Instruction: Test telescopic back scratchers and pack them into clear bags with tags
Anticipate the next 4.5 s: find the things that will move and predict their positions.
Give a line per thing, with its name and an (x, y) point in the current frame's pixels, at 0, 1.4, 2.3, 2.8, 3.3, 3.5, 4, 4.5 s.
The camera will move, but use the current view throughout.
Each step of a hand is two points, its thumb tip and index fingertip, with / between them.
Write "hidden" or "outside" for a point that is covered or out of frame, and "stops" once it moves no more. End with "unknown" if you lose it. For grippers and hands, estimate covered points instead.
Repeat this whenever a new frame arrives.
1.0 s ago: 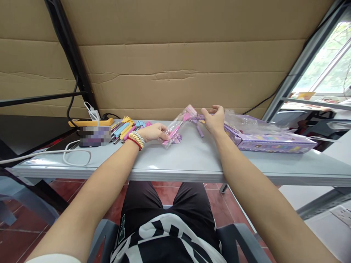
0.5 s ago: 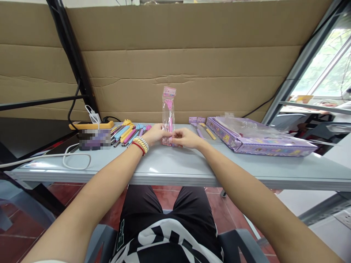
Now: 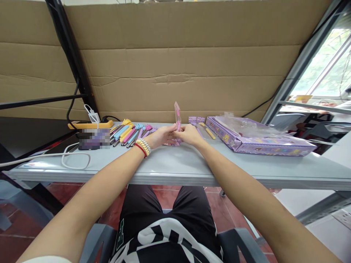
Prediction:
pink back scratcher in clear bag: (178, 121) (201, 126) (207, 129) stops
blue telescopic back scratcher: hidden hidden hidden hidden hidden (133, 135) (152, 128) (182, 126)
left hand: (179, 125)/(185, 133) (164, 136)/(165, 136) (161, 138)/(163, 138) (138, 127)/(136, 125) (138, 134)/(134, 133) (139, 135)/(135, 136) (154, 129)/(151, 134) (172, 133)/(169, 137)
right hand: (173, 134)/(182, 136) (190, 129)/(192, 125) (181, 139)/(182, 141) (180, 141)/(182, 142) (180, 141)/(181, 142) (180, 141)/(181, 143) (177, 134)/(179, 137) (176, 124)/(175, 129)

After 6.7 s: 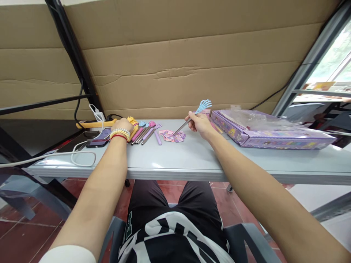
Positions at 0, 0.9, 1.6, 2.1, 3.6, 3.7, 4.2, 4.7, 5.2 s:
blue telescopic back scratcher: (191, 119) (190, 119) (191, 118) (191, 118) (192, 115) (191, 115) (190, 119) (200, 118) (199, 136)
light blue handle grip: hidden hidden hidden hidden (165, 127) (164, 127) (167, 127) (178, 126) (182, 143)
left hand: (133, 127)/(126, 125) (138, 130)/(133, 129) (138, 136)/(134, 132) unknown
right hand: (188, 111)/(186, 120) (186, 111)/(185, 120) (185, 111)/(185, 121) (186, 111)/(185, 121) (197, 107)/(190, 113) (196, 109)/(189, 113) (187, 111)/(183, 118) (228, 93)/(225, 112) (225, 116)/(222, 133)

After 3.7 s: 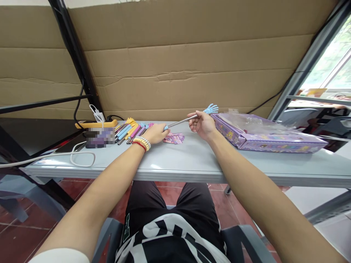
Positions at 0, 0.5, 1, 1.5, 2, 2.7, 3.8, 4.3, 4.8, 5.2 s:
blue telescopic back scratcher: (191, 118) (189, 121) (199, 121) (198, 139) (201, 172) (187, 161) (200, 112) (181, 110) (180, 112) (169, 120)
light blue handle grip: (164, 129) (167, 129) (178, 128) (181, 145) (178, 175) (170, 165) (120, 120) (111, 110) (111, 115) (155, 122)
left hand: (169, 130)/(165, 134) (168, 132)/(167, 135) (180, 131)/(172, 136) (183, 149)/(175, 154) (175, 164)/(164, 186) (167, 159)/(167, 172) (140, 118)/(138, 120) (126, 110)/(127, 109) (131, 112)/(128, 114) (167, 119)/(163, 118)
right hand: (195, 112)/(189, 116) (187, 113)/(182, 121) (226, 97)/(224, 116) (223, 119)/(221, 136) (245, 152)/(232, 173) (223, 137)/(210, 144) unknown

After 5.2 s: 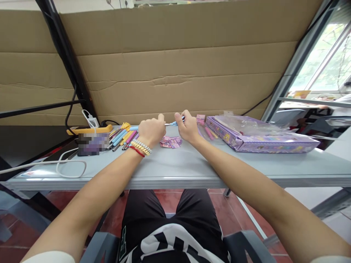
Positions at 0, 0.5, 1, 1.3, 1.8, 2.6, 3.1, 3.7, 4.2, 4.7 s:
blue telescopic back scratcher: (166, 124) (167, 128) (181, 112) (187, 110) (187, 116) (179, 114) (171, 127) (171, 128) (177, 108) (189, 112)
light blue handle grip: (151, 126) (154, 130) (115, 115) (109, 112) (114, 119) (109, 119) (157, 130) (157, 131) (119, 114) (120, 118)
left hand: (164, 124)/(160, 123) (167, 129)/(166, 129) (130, 114)/(131, 116) (121, 112)/(123, 112) (123, 119)/(117, 122) (114, 118)/(112, 118) (158, 128)/(158, 128) (172, 129)/(169, 128) (132, 113)/(134, 113) (130, 116)/(129, 116)
right hand: (174, 115)/(180, 123) (178, 119)/(183, 127) (245, 104)/(244, 106) (271, 105)/(272, 107) (272, 107)/(270, 97) (266, 99)/(256, 101) (194, 110)/(192, 118) (181, 122)/(184, 122) (234, 99)/(236, 100) unknown

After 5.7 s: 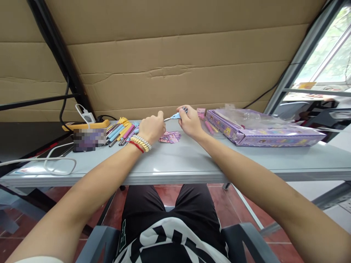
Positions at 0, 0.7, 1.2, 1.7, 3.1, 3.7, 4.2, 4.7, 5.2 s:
blue telescopic back scratcher: (165, 120) (159, 122) (159, 124) (160, 126) (153, 121) (153, 122) (145, 116) (145, 118) (166, 122)
light blue handle grip: (151, 125) (147, 126) (148, 127) (148, 128) (141, 126) (141, 126) (136, 123) (136, 125) (152, 127)
empty clear plastic bag: hidden hidden hidden hidden hidden (230, 110) (180, 128) (178, 129) (176, 131)
left hand: (164, 122)/(160, 119) (163, 124)/(161, 123) (164, 125)/(162, 125) (164, 126)/(163, 127) (155, 122)/(157, 123) (156, 122)/(157, 124) (147, 117)/(149, 119) (148, 117)/(150, 120) (165, 123)/(170, 121)
right hand: (177, 106)/(175, 112) (180, 118)/(183, 126) (179, 130)/(181, 131) (176, 138)/(179, 137) (203, 111)/(203, 112) (225, 111)/(226, 107) (174, 127)/(166, 127) (175, 136)/(166, 134) (169, 125)/(172, 130)

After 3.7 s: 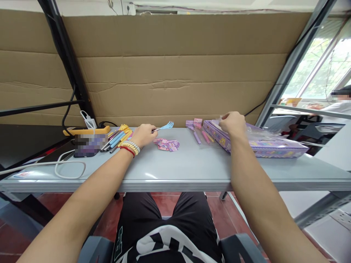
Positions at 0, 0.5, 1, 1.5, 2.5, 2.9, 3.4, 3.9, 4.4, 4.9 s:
blue telescopic back scratcher: (154, 131) (146, 125) (146, 127) (166, 131) (193, 135) (190, 135) (186, 132) (184, 136) (183, 134) (181, 132)
light blue handle grip: (143, 134) (137, 132) (138, 133) (152, 136) (203, 147) (195, 147) (193, 149) (195, 151) (195, 149) (194, 146)
empty clear plastic bag: (225, 123) (179, 138) (177, 138) (176, 140) (175, 138) (176, 133) (170, 133) (156, 124) (160, 128) (147, 119)
left hand: (157, 131)/(157, 133) (149, 126)/(150, 128) (149, 126)/(150, 129) (166, 132)/(170, 130) (167, 141)/(168, 143) (175, 143)/(176, 142) (163, 123)/(167, 130) (157, 120)/(155, 120) (167, 134)/(165, 130) (158, 125)/(152, 125)
right hand: (220, 123)/(221, 120) (174, 136)/(166, 136) (174, 145)/(166, 142) (169, 135)/(172, 139) (183, 125)/(186, 132) (176, 134)/(183, 131) (177, 141)/(185, 132) (175, 147)/(182, 136) (174, 139)/(182, 135) (176, 131)/(177, 136)

